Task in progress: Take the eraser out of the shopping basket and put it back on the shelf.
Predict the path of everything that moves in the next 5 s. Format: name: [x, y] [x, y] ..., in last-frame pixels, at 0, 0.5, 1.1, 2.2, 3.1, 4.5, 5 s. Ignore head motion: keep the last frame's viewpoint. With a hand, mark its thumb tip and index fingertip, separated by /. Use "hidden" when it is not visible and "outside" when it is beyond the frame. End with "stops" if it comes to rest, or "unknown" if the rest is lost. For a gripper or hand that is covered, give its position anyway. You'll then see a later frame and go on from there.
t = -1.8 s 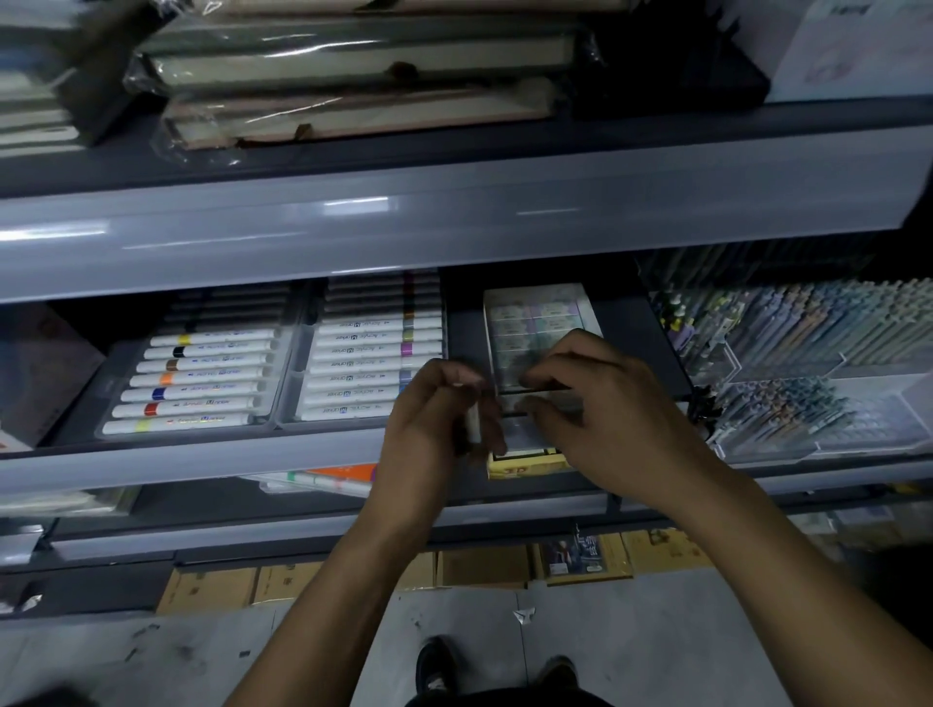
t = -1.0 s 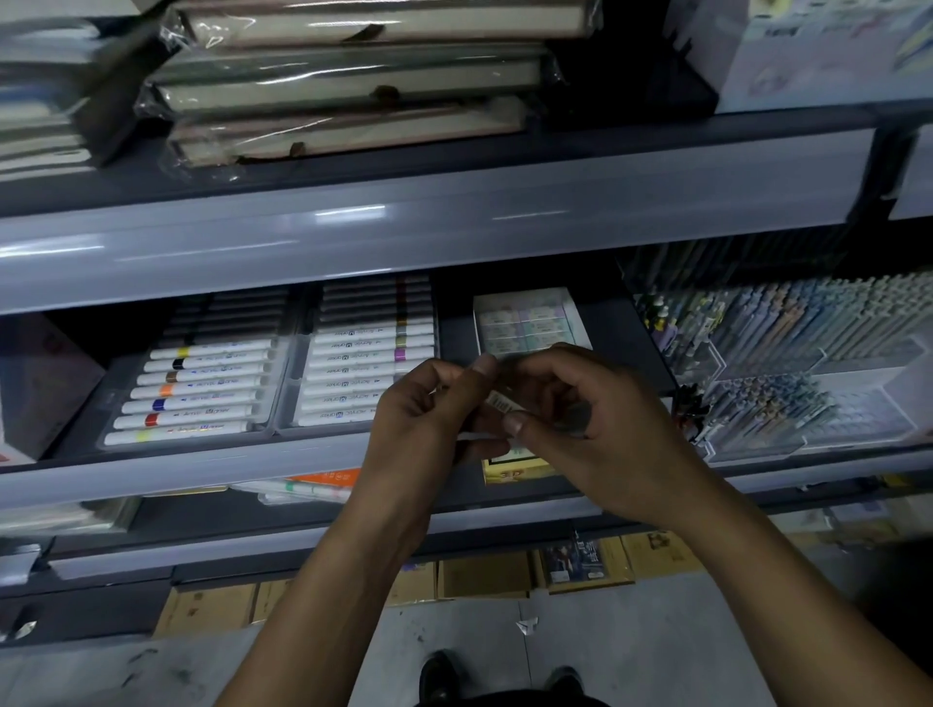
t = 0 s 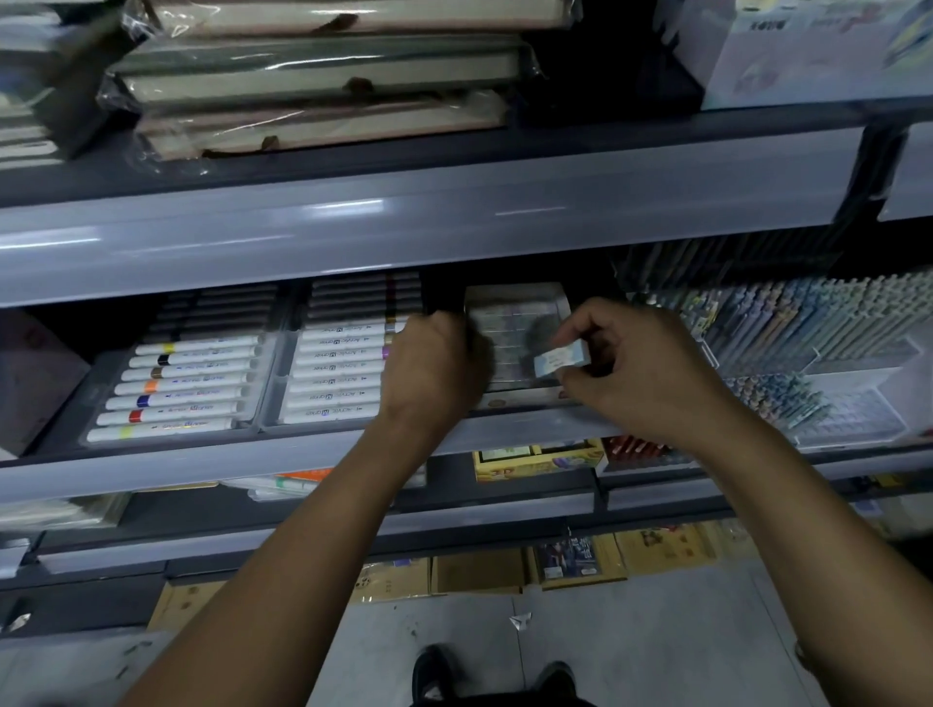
pale blue sleeved eraser: [561, 357] [544, 365] [542, 368] hidden hidden hidden hidden
left hand: [472, 327]/[457, 348] [469, 320]/[456, 336] [470, 323]/[459, 348] [192, 612]/[192, 642] outside outside outside
right hand: [560, 376]/[557, 349] [553, 387]/[532, 368] [567, 392]/[554, 387] [298, 590]/[321, 560] outside outside outside

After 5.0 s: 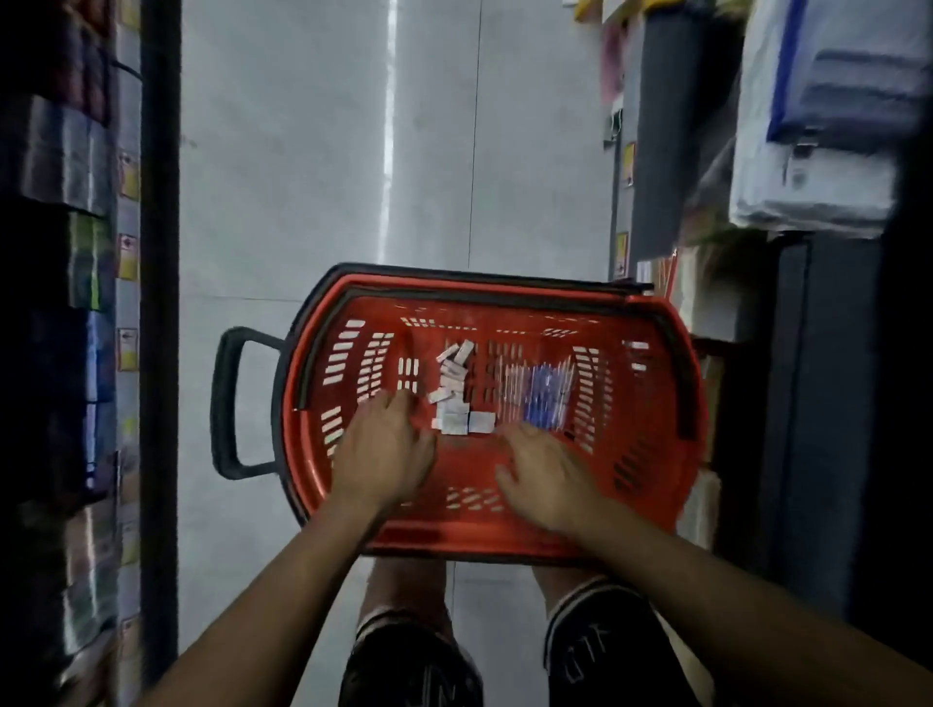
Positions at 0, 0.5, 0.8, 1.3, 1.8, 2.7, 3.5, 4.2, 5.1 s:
pastel sleeved eraser with barcode: [455, 370] [455, 370] [455, 370] [455, 370] [455, 370] [455, 370] [455, 370] [454, 361] [429, 401]
light blue sleeved eraser: [464, 351] [464, 351] [464, 351] [464, 351] [464, 351] [464, 351] [445, 394] [429, 406] [426, 404]
pale pink sleeved eraser: hidden hidden hidden [453, 374] [446, 382] [433, 397] [429, 398] [425, 405] hidden
pink and white sleeved eraser: [439, 395] [439, 395] [431, 393] [428, 416] hidden hidden [430, 413] [425, 417] hidden
left hand: [425, 424]/[413, 410] [421, 395]/[416, 403] [421, 387]/[421, 395] [416, 394]/[427, 405] [411, 397]/[426, 404] [425, 384]/[444, 391] [421, 372]/[451, 382] [420, 381]/[435, 388] [425, 386]/[432, 380]
right hand: [499, 463]/[497, 435] [448, 393]/[436, 378] [448, 391]/[442, 386] [452, 390]/[448, 386] [466, 365]/[467, 363] [433, 402]/[433, 400] [437, 399]/[449, 396] [461, 362]/[465, 370] [442, 358]/[441, 357]

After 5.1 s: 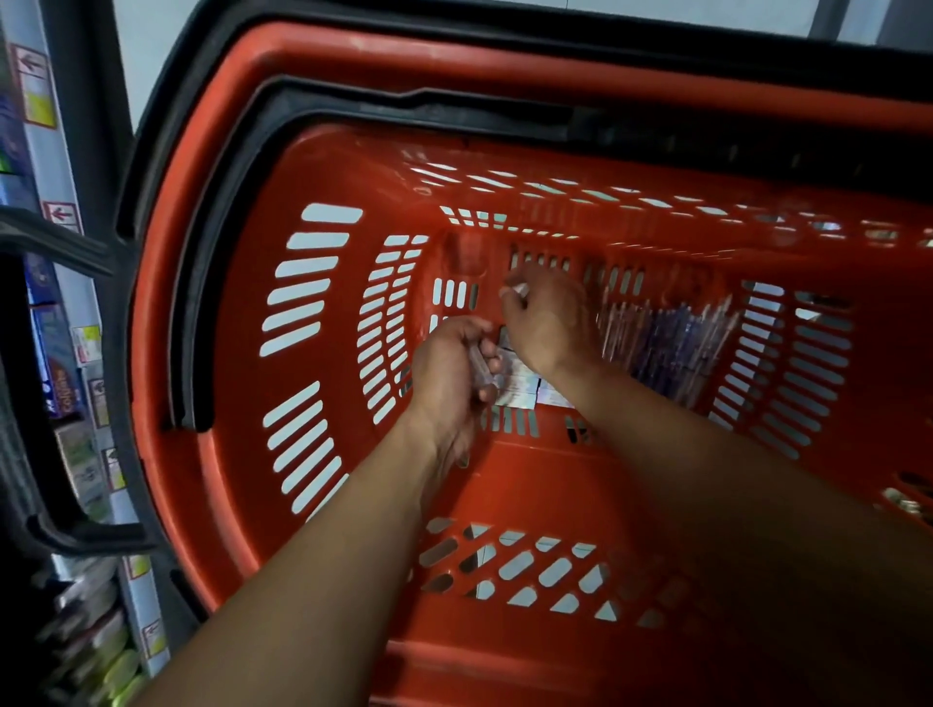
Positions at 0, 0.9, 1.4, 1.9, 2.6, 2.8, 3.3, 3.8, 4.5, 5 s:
white sleeved eraser with barcode: [519, 292] [890, 670] hidden hidden hidden hidden hidden hidden hidden hidden
right hand: [509, 289]/[506, 286] outside unknown

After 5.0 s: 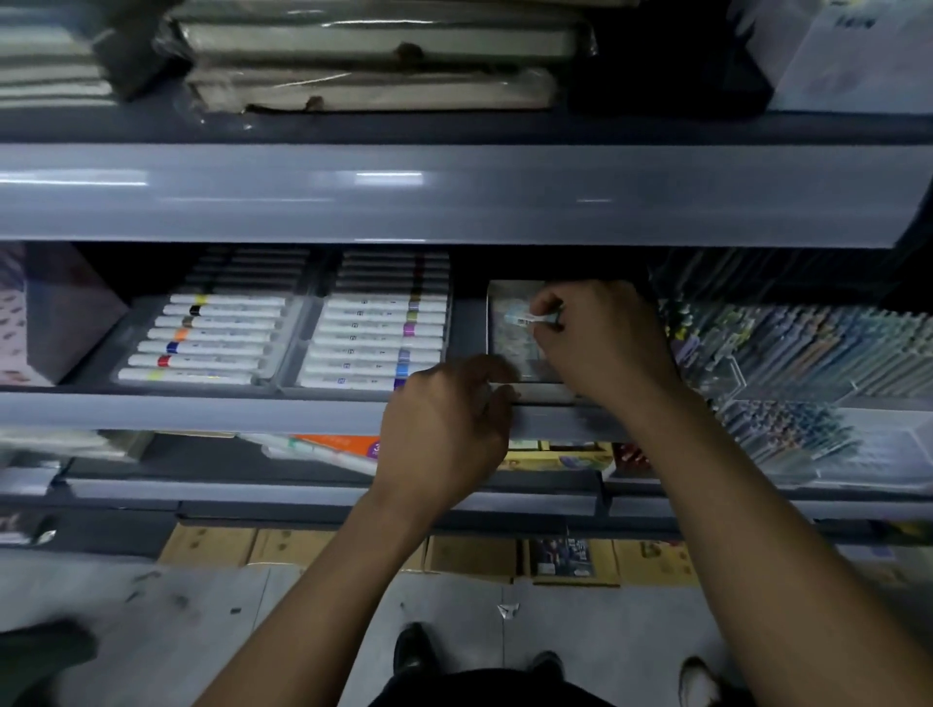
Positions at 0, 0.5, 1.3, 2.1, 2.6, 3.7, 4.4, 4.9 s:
white sleeved eraser with barcode: [534, 318] [513, 303] hidden hidden [511, 304] stops
pastel sleeved eraser with barcode: hidden hidden [451, 383] [522, 318] [550, 296] [564, 315] [561, 302] hidden
left hand: [503, 385]/[516, 379] [491, 390]/[510, 383] [430, 304]/[491, 345] [459, 346]/[469, 343] [522, 386]/[508, 368] [498, 386]/[513, 387] [517, 380]/[517, 384] [471, 365]/[489, 341]
right hand: [541, 318]/[535, 318] [524, 292]/[528, 289] [480, 353]/[475, 334] [517, 323]/[508, 294] [560, 294]/[556, 293] [570, 319]/[568, 319] [571, 292]/[570, 299] [536, 314]/[529, 320]

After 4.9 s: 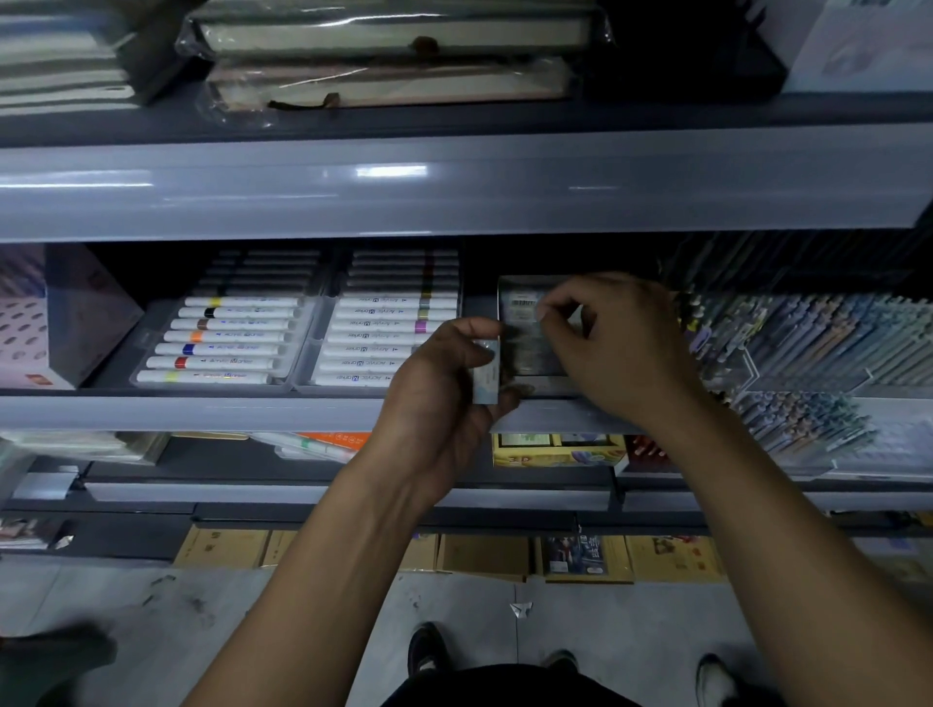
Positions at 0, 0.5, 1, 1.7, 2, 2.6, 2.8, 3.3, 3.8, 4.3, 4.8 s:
light blue sleeved eraser: [485, 372] [496, 357] [502, 353] [539, 328] [532, 313] [522, 316] stops
pale pink sleeved eraser: hidden hidden hidden [487, 383] [485, 385] [484, 361] [497, 349] [509, 341] [563, 322] [583, 315] [579, 309]
pink and white sleeved eraser: hidden hidden hidden hidden hidden [492, 392] [514, 380] [483, 375] [475, 370] [488, 384] [484, 383]
left hand: [485, 359]/[502, 335] [484, 341]/[515, 324] [475, 338]/[485, 329] [507, 380]/[519, 378] [504, 382]/[518, 380] [486, 384]/[514, 324] [504, 363]/[511, 327] [471, 334]/[505, 349] [495, 364]/[511, 357] [506, 381]/[520, 370] [500, 373]/[521, 371]
right hand: [548, 307]/[541, 314] [507, 372]/[502, 316] [488, 367]/[515, 339] [541, 320]/[538, 327] [541, 301]/[533, 311] [553, 305]/[543, 306] [545, 318]/[532, 318] [522, 362]/[506, 323] [566, 330]/[548, 303] [584, 313]/[576, 300] [579, 304]/[565, 307]

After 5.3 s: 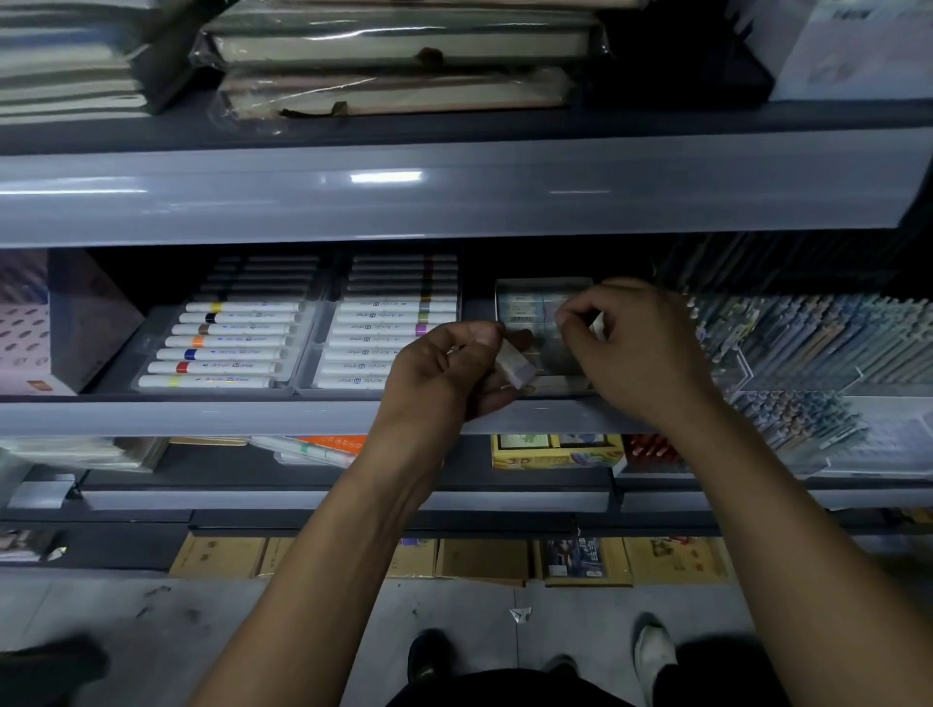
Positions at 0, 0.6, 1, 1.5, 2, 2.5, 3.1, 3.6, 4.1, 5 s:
pink and white sleeved eraser: [513, 364] [514, 359] [552, 334] [533, 329] [528, 329] [521, 329] hidden hidden hidden hidden
left hand: [485, 337]/[501, 341] [490, 329]/[501, 350] [485, 368]/[509, 364] [500, 387]/[517, 373] [502, 386]/[515, 372] [505, 387]/[516, 374] [397, 448]/[409, 435] outside/[29, 700] outside outside
right hand: [569, 316]/[561, 319] [520, 367]/[521, 350] [565, 349]/[548, 326] [550, 340]/[543, 327] [534, 341]/[533, 324] [525, 329]/[528, 333] [478, 370]/[481, 379] [158, 643]/[176, 620] outside outside

